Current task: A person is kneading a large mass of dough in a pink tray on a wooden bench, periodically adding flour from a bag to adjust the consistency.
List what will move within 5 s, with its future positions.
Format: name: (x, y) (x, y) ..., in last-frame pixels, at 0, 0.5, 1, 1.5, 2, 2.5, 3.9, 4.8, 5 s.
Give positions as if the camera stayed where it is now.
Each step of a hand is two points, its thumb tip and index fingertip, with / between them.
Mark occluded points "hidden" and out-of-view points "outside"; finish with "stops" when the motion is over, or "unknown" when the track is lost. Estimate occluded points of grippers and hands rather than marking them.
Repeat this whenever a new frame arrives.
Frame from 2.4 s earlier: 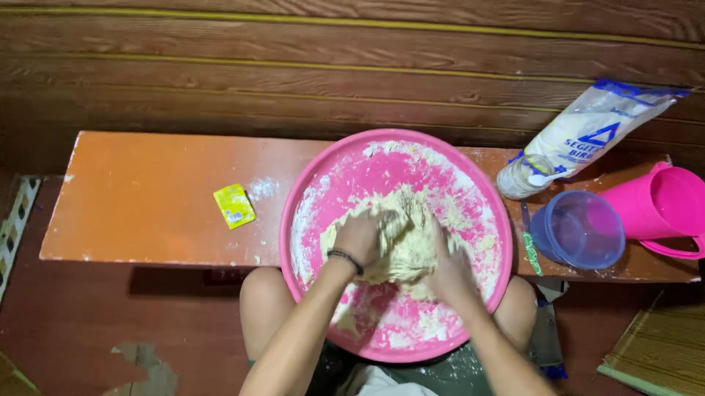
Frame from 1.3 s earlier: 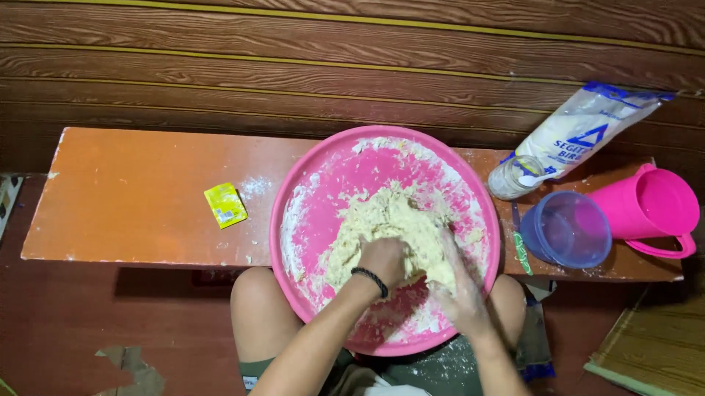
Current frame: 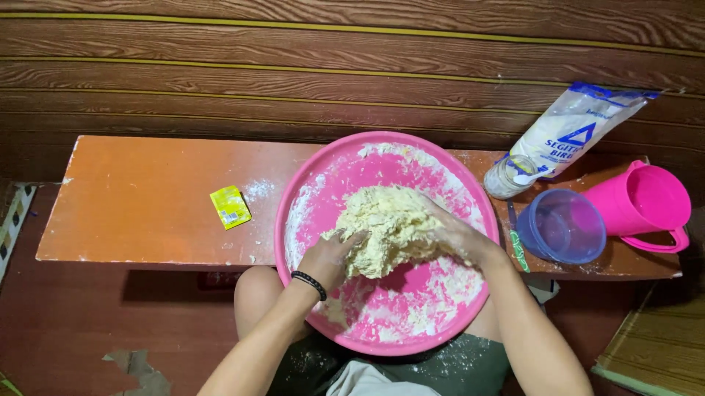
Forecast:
left hand: (337, 264)/(360, 239) (380, 248)/(393, 221) (406, 188)/(394, 186) (361, 200)/(363, 184) (368, 246)/(375, 187) (347, 244)/(344, 199) (399, 240)/(385, 224) (368, 242)/(360, 209) (362, 221)/(363, 189)
right hand: (430, 229)/(418, 195) (417, 201)/(408, 199) (394, 268)/(440, 228) (405, 202)/(410, 182) (444, 212)/(448, 190) (379, 227)/(395, 178) (445, 186)/(448, 155) (408, 231)/(409, 202) (398, 236)/(398, 191)

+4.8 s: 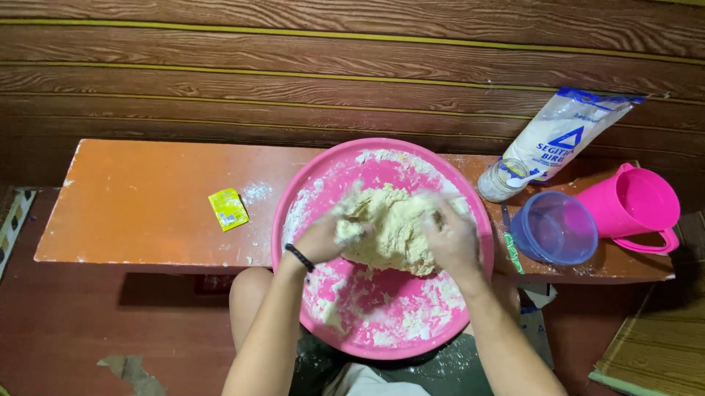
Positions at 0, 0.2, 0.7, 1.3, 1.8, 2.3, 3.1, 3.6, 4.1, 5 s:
left hand: (362, 240)/(355, 208) (356, 219)/(358, 189) (355, 223)/(361, 184) (377, 259)/(387, 226) (377, 254)/(384, 223) (356, 210)/(340, 179) (367, 240)/(388, 192) (359, 215)/(331, 192) (291, 202)/(345, 188) (397, 227)/(394, 217)
right hand: (402, 230)/(402, 202) (391, 234)/(392, 190) (388, 235)/(382, 226) (408, 233)/(401, 230) (398, 265)/(388, 250) (412, 230)/(415, 211) (396, 264)/(386, 240) (396, 225)/(398, 174) (406, 251)/(391, 218) (429, 221)/(401, 187)

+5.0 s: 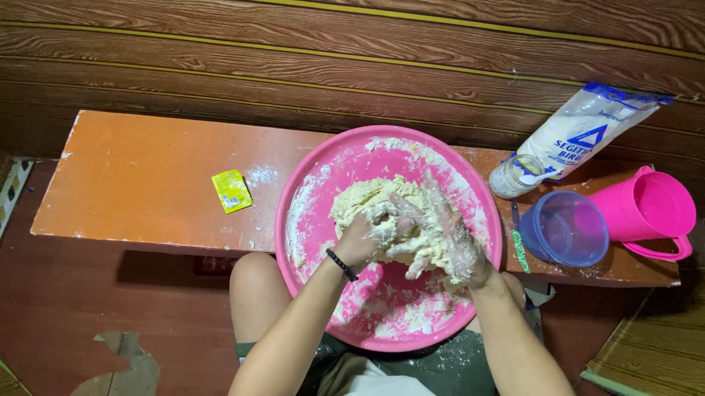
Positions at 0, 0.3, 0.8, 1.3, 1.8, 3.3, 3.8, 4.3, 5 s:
white and blue flour bag: (577, 134) (577, 134) (577, 134) (577, 134) (577, 134) (570, 135) (653, 121) (597, 145) (480, 196)
left hand: (409, 222)/(405, 211) (404, 208)/(407, 213) (414, 256)/(407, 230) (396, 233)/(389, 226) (349, 268)/(370, 243) (327, 285)/(329, 261) (348, 275)/(347, 248) (455, 256)/(468, 239) (473, 216)/(525, 214)
right hand: (448, 219)/(417, 181) (458, 211)/(426, 174) (473, 204)/(447, 169) (440, 235)/(446, 176) (469, 245)/(468, 212) (594, 93)/(597, 106) outside unknown

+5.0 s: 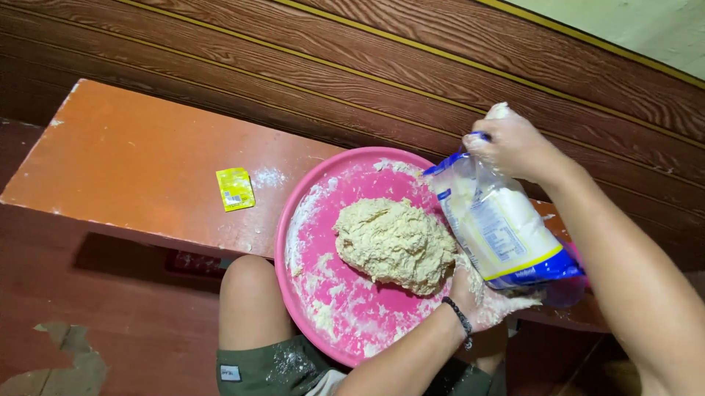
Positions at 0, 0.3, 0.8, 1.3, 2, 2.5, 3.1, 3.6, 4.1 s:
white and blue flour bag: (498, 225) (480, 208) (438, 198) (384, 195) (338, 215) (372, 247) (487, 223) (523, 288) (519, 306)
left hand: (476, 244)/(523, 248) (477, 234)/(523, 236) (457, 218)/(491, 216) (433, 218)/(468, 212) (394, 236)/(431, 223) (393, 259)/(435, 254) (472, 243)/(513, 258) (505, 290)/(561, 335) (507, 317)/(556, 357)
right hand: (467, 141)/(482, 151) (447, 142)/(459, 146) (403, 144)/(413, 139) (353, 161)/(359, 158) (304, 177)/(310, 176) (342, 183)/(357, 184) (465, 141)/(482, 152) (494, 218)/(502, 225) (495, 242)/(499, 234)

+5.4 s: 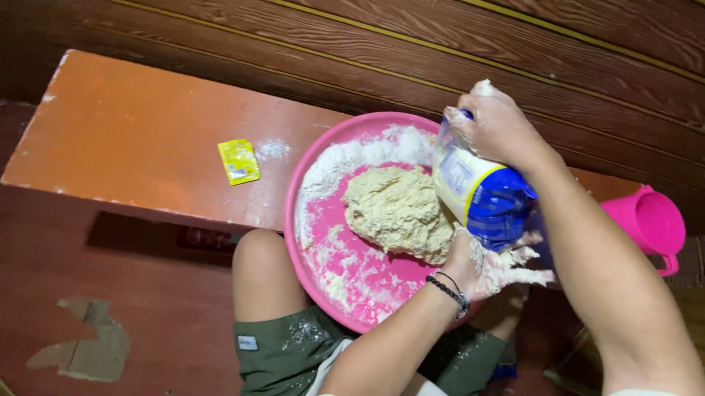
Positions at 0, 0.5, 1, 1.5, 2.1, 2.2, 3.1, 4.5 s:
white and blue flour bag: (479, 185) (382, 241) (375, 253) (370, 240) (470, 259) (529, 241) (643, 158) (606, 163)
left hand: (484, 219)/(515, 219) (401, 262)/(445, 258) (393, 277)/(433, 270) (372, 275)/(420, 267) (389, 286)/(374, 244) (398, 276)/(389, 229) (349, 244)/(344, 234) (354, 187)/(362, 154)
right hand: (447, 116)/(461, 122) (332, 185)/(342, 183) (332, 198)/(336, 199) (336, 189)/(345, 186) (551, 234)/(542, 239) (637, 232)/(627, 204) outside (454, 240)/(458, 217)

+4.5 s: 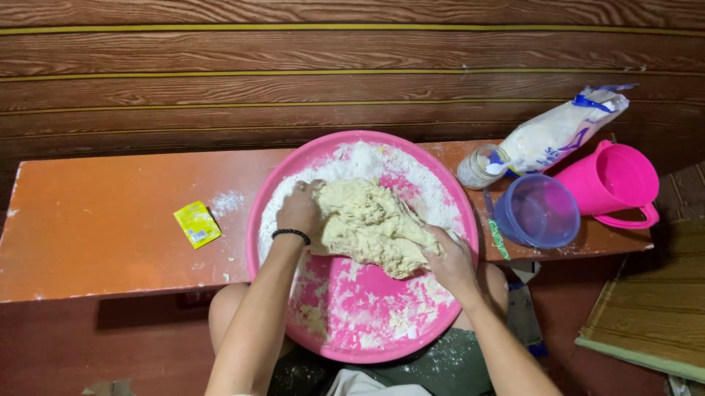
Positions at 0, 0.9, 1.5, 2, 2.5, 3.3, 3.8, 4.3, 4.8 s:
pale yellow dough mass: (372, 225) (366, 233) (361, 237) (350, 253) (358, 248) (361, 238) (355, 242) (375, 245) (373, 241)
left hand: (323, 219)/(322, 185) (333, 306)/(340, 252) (350, 332)/(347, 287) (286, 286)/(279, 256) (372, 241)/(392, 201) (321, 299)/(332, 255) (335, 283)/(341, 270) (379, 229)/(378, 221) (415, 239)/(418, 225)
right hand: (425, 251)/(423, 227) (374, 172)/(381, 151) (278, 245)/(268, 219) (301, 245)/(301, 254) (425, 236)/(411, 210) (433, 240)/(416, 206) (366, 236)/(370, 196) (406, 253)/(405, 219) (440, 253)/(428, 211)

